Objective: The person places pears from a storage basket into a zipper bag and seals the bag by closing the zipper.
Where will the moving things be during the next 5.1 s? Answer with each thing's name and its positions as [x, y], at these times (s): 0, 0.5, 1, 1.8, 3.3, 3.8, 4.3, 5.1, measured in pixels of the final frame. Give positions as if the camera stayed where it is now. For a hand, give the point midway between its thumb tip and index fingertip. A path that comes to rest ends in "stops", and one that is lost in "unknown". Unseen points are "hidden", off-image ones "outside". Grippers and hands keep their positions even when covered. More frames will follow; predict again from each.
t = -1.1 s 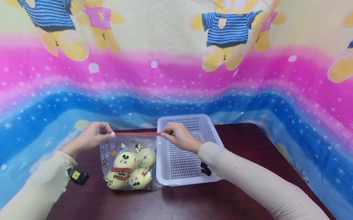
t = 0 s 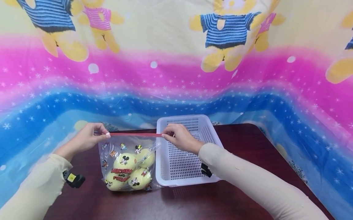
left hand: [110, 137] [108, 137] [105, 137] [104, 137] [97, 139] stops

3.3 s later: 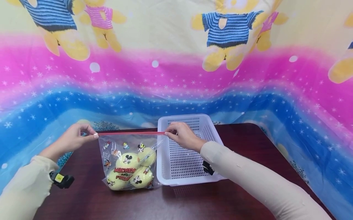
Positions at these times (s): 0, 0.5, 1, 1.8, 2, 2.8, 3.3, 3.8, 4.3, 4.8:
left hand: [98, 138] [97, 139] [97, 139] [97, 137] [98, 137] [99, 133] [99, 129] [120, 144] [135, 161] [133, 152]
right hand: [166, 135] [166, 135] [166, 135] [168, 132] [171, 133] [179, 140] [182, 141] [185, 143] [191, 143] [195, 142]

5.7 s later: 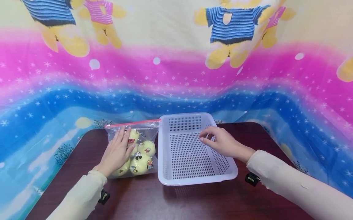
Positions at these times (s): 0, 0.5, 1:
left hand: [133, 136] [139, 142] [148, 147]

